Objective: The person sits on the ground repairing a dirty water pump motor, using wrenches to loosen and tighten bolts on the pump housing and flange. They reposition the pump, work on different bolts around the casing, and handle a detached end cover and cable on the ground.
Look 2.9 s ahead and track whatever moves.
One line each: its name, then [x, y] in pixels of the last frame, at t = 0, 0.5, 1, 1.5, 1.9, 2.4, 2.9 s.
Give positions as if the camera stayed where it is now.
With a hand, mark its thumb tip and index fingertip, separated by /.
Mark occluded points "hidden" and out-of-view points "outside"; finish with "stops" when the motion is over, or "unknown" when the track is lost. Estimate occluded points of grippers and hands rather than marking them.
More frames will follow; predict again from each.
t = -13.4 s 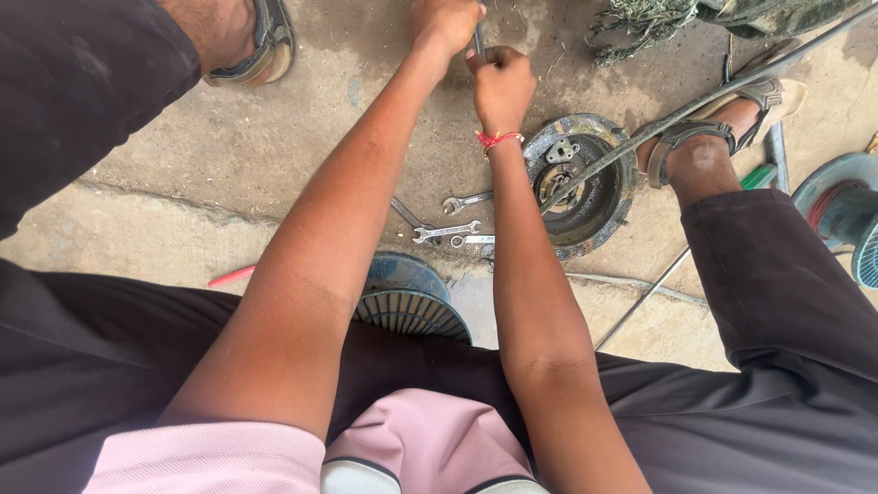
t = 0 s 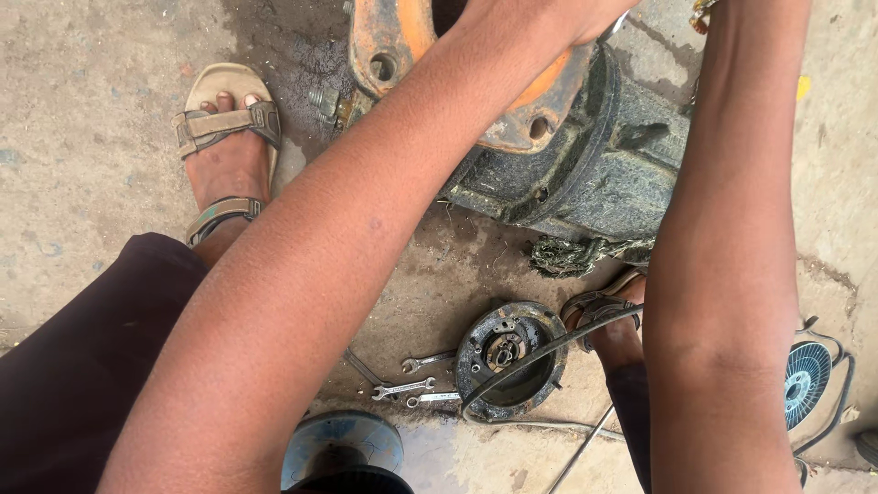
large steel open-ended wrench: hidden hidden [629, 62] outside [595, 7] [572, 7] [574, 29]

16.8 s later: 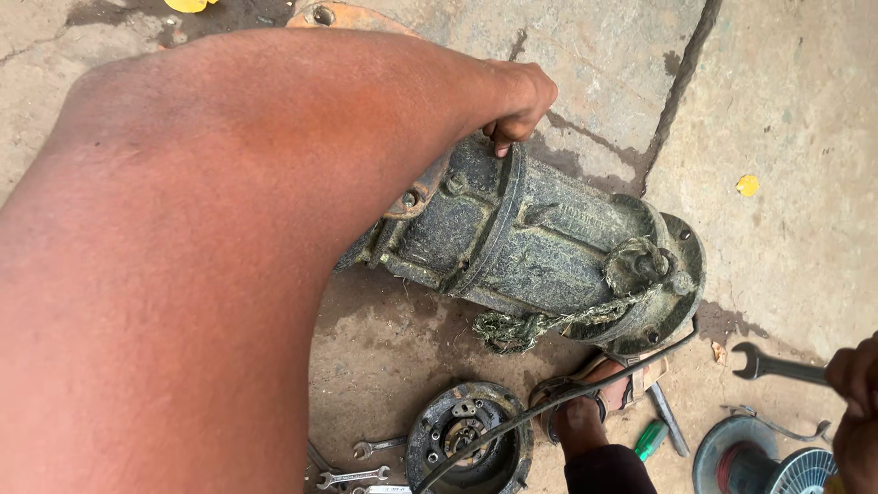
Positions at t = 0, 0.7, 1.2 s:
large steel open-ended wrench: [803, 372] [772, 378] [697, 139]
left hand: [496, 157]/[494, 129] [510, 137]/[502, 124] [490, 84]/[485, 76]
right hand: outside/[854, 370] outside/[849, 355] [865, 31]/[803, 68]

